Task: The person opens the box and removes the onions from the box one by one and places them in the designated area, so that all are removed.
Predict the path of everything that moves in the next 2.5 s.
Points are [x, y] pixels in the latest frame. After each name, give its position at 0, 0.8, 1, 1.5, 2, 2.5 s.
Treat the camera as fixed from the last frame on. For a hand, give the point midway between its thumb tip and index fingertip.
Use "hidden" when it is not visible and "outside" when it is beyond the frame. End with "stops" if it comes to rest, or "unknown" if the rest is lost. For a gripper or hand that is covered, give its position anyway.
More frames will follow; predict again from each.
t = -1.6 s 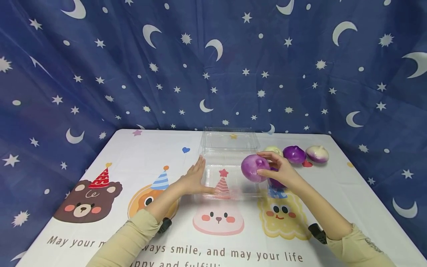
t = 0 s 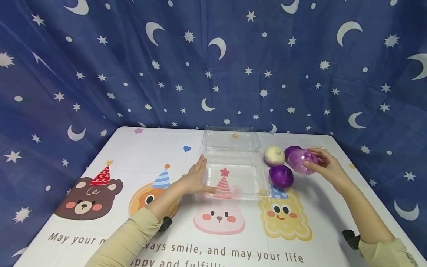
light purple onion: [302, 162] [306, 172] [306, 174] [305, 176] [304, 176] hidden
right hand: [304, 156] [307, 165] [307, 168] stops

